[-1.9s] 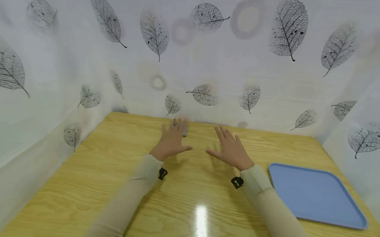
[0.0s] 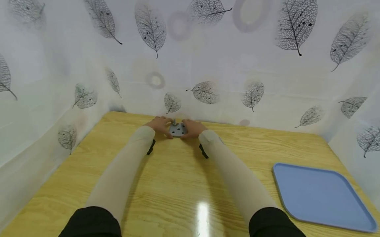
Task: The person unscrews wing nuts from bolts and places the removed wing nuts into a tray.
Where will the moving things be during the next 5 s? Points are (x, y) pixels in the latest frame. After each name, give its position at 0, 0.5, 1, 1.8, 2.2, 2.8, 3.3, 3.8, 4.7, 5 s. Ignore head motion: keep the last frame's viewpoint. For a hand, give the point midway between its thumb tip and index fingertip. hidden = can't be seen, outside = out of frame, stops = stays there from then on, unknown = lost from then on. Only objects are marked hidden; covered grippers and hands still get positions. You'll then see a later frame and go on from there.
gray perforated metal plate with bolt: (178, 130) (179, 131) (181, 133) (195, 142) (201, 155) (210, 171) (212, 172) (212, 173) (217, 163) (220, 158)
brass wing nut: (174, 124) (175, 125) (177, 127) (190, 136) (195, 148) (203, 162) (206, 162) (206, 163) (213, 151) (217, 146)
left hand: (172, 129) (173, 131) (175, 133) (188, 143) (194, 156) (201, 171) (204, 172) (204, 172) (211, 161) (216, 159)
right hand: (180, 129) (181, 130) (184, 132) (199, 142) (206, 155) (215, 170) (219, 171) (217, 173) (221, 166) (223, 163)

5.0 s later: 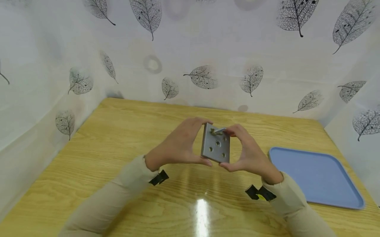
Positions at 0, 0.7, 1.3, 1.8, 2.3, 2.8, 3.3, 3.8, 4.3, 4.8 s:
gray perforated metal plate with bolt: (216, 144) (216, 145) (220, 144) (220, 149) (218, 151) (216, 154) (215, 157) (214, 156) (215, 155) (216, 158)
brass wing nut: (214, 132) (219, 135) (225, 138) (225, 142) (224, 144) (224, 145) (222, 148) (221, 148) (222, 147) (223, 150)
left hand: (212, 144) (216, 147) (222, 150) (220, 155) (220, 157) (220, 157) (219, 159) (218, 159) (219, 158) (220, 161)
right hand: (220, 148) (217, 152) (219, 152) (218, 155) (217, 157) (227, 146) (221, 151) (223, 145) (221, 148) (222, 151)

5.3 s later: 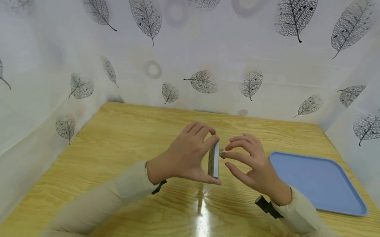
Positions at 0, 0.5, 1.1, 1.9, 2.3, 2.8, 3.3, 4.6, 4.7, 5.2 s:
right hand: (224, 162) (223, 154) (222, 155) (223, 157) (221, 156) (222, 157) (223, 155) (222, 163) (222, 165) (221, 155)

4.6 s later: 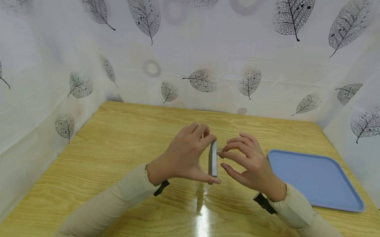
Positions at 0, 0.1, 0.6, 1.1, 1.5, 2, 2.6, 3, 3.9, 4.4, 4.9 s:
right hand: (221, 161) (221, 162) (220, 153) (220, 154) (221, 156) (221, 159) (220, 154) stops

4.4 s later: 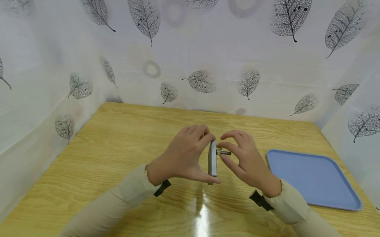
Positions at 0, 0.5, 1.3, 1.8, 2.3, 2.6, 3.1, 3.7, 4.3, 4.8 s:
right hand: (218, 151) (219, 153) (221, 161) (219, 153) (219, 158) (219, 163) (220, 156) (221, 158) stops

